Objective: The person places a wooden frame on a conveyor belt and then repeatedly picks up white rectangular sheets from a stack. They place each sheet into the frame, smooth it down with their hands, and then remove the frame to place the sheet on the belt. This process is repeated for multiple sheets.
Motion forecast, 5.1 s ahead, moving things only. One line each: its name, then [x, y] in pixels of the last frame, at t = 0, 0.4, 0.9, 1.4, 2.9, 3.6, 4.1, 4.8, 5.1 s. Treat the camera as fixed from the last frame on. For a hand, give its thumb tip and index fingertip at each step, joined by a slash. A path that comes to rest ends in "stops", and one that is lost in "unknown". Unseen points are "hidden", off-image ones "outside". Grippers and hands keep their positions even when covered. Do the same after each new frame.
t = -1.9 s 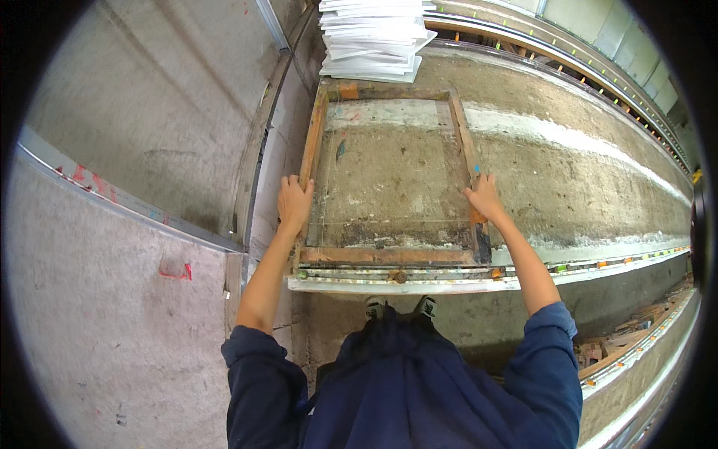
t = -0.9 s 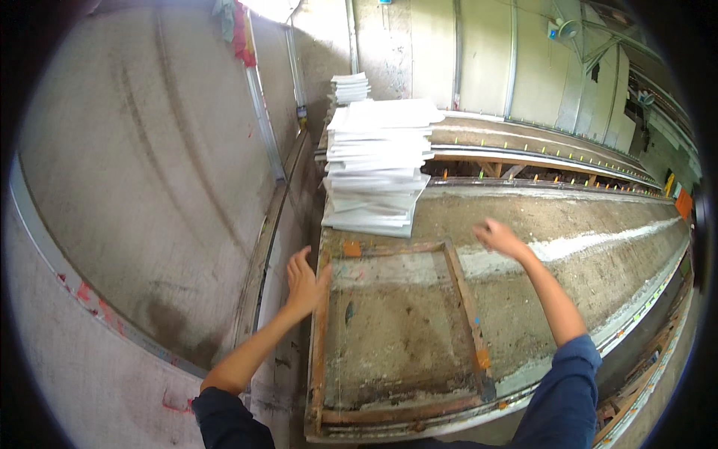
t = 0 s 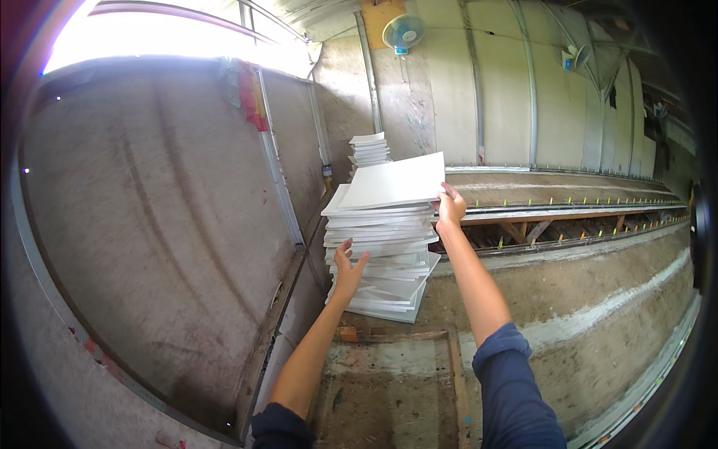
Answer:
white rectangular sheet: [395, 182] [389, 208] [348, 366] [377, 418] [367, 423] stops
left hand: [364, 253]/[345, 240] [285, 245]/[299, 239] [289, 354]/[291, 347] [312, 421]/[314, 410] [323, 429]/[320, 425] [321, 429]/[318, 426] [341, 443]/[330, 425] [369, 400]/[351, 373] [372, 402]/[364, 374]
right hand: [437, 195]/[440, 184] [471, 238]/[472, 222] [444, 364]/[463, 336] [420, 406]/[437, 381] [402, 410]/[418, 387] [398, 412]/[413, 393] [386, 427]/[392, 408] [372, 385]/[374, 366] [386, 377]/[392, 358]

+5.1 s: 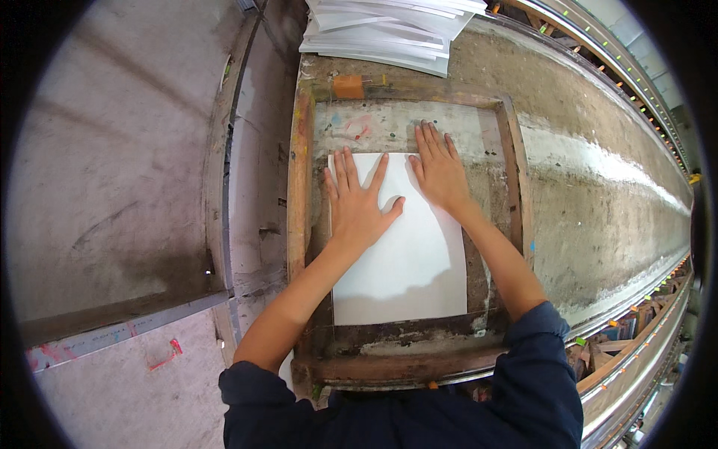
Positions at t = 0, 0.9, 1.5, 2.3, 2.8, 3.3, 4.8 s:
wooden frame: [413, 224] [413, 224] [413, 224] [515, 218] [540, 204] [557, 229] [567, 224]
white rectangular sheet: [397, 238] [396, 234] [402, 257] stops
left hand: [398, 199]/[386, 154] [412, 310]/[398, 242] [327, 265]/[285, 225] [422, 242]/[396, 203] [464, 228]/[448, 195] [486, 253]/[474, 223] [261, 37]/[254, 20]
right hand: [413, 158]/[421, 129] [403, 280]/[407, 244] [512, 249]/[541, 217] [582, 241]/[604, 207] [585, 231]/[599, 206] [599, 248]/[605, 228] [566, 52]/[557, 30]

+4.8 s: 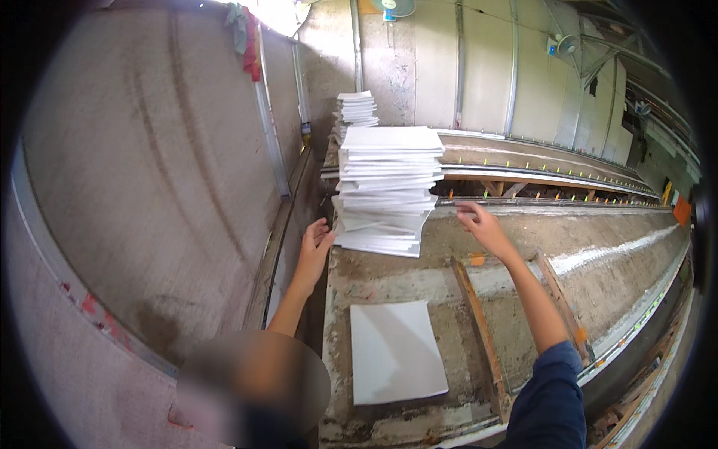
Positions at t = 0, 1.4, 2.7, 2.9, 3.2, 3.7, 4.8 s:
small bunch of white sheets: [390, 139] [392, 143] [402, 304] [393, 310] [392, 314] [381, 314] [381, 314]
white rectangular sheet: hidden hidden hidden hidden hidden [465, 301] [507, 323]
left hand: [331, 233]/[323, 222] [350, 165]/[339, 169] [385, 335]/[378, 332] [379, 342]/[357, 338] [362, 334]/[341, 316] [431, 322]/[422, 317] [482, 338]/[477, 336]
right hand: [459, 218]/[459, 206] [435, 154]/[441, 154] [439, 298]/[456, 287] [428, 305]/[447, 289] [415, 325]/[439, 302] [506, 302]/[515, 285] [532, 312]/[533, 299]

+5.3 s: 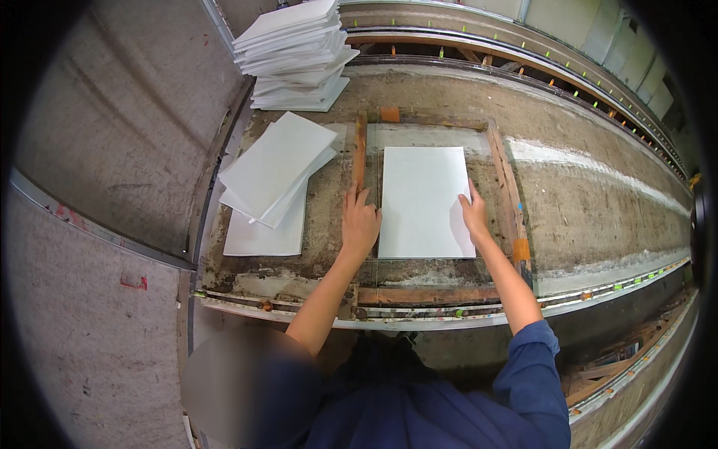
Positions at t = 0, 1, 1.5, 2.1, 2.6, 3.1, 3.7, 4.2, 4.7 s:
white rectangular sheet: [426, 202] [422, 206] [420, 209] [422, 208] [423, 218] [419, 207] [424, 215] [421, 210] [422, 207]
left hand: [377, 211]/[372, 213] [376, 215]/[372, 214] [377, 223]/[376, 213] [417, 218]/[403, 186] [414, 168]/[397, 144] [430, 239]/[413, 200] [418, 189]/[391, 155] [419, 204]/[397, 169] [422, 246]/[414, 204]
right hand: [461, 195]/[471, 180] [455, 198]/[466, 182] [454, 206]/[465, 190] [422, 218]/[420, 194] [426, 163]/[427, 146] [439, 222]/[448, 198] [443, 175]/[452, 157] [438, 190]/[448, 171] [437, 236]/[445, 206]

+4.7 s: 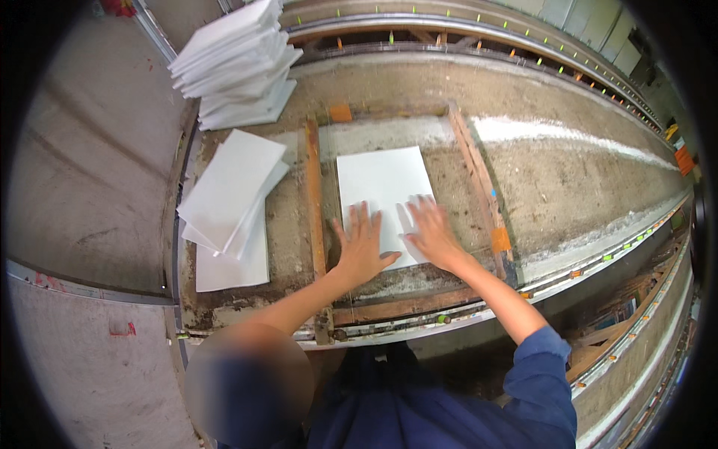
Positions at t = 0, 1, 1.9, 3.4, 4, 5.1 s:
wooden frame: [404, 208] [502, 167] [522, 190] [534, 186] stops
white rectangular sheet: hidden hidden hidden [239, 183] [223, 132] [521, 178]
left hand: [394, 250]/[380, 207] [449, 189]/[422, 150] [470, 215]/[451, 182] [222, 228]/[213, 217] [197, 221]/[176, 209] [500, 184]/[473, 172]
right hand: [409, 236]/[413, 204] [549, 172]/[559, 162] [561, 191]/[567, 180] [289, 148]/[309, 130] [278, 84]/[314, 43] [550, 171]/[550, 158]

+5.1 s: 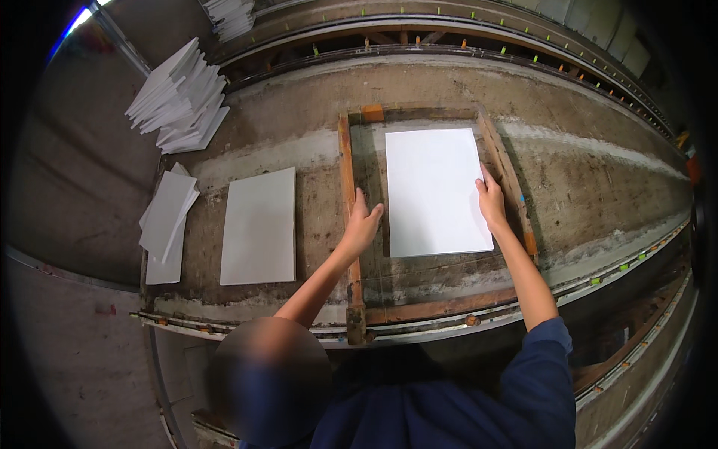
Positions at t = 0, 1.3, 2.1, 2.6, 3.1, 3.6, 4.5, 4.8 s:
white rectangular sheet: [438, 192] [425, 213] [418, 213] [421, 214] [420, 225] [418, 213] [417, 211] [425, 212]
left hand: [380, 203]/[358, 189] [394, 232]/[377, 199] [391, 236]/[377, 206] [422, 232]/[396, 194] [417, 170]/[399, 145] [440, 251]/[434, 207] [431, 273]/[421, 226] [361, 232]/[358, 195]
right hand: [478, 181]/[482, 166] [463, 198]/[468, 182] [454, 200]/[461, 183] [425, 229]/[427, 200] [418, 158]/[423, 139] [439, 220]/[450, 193] [426, 262]/[430, 219] [512, 225]/[534, 197]

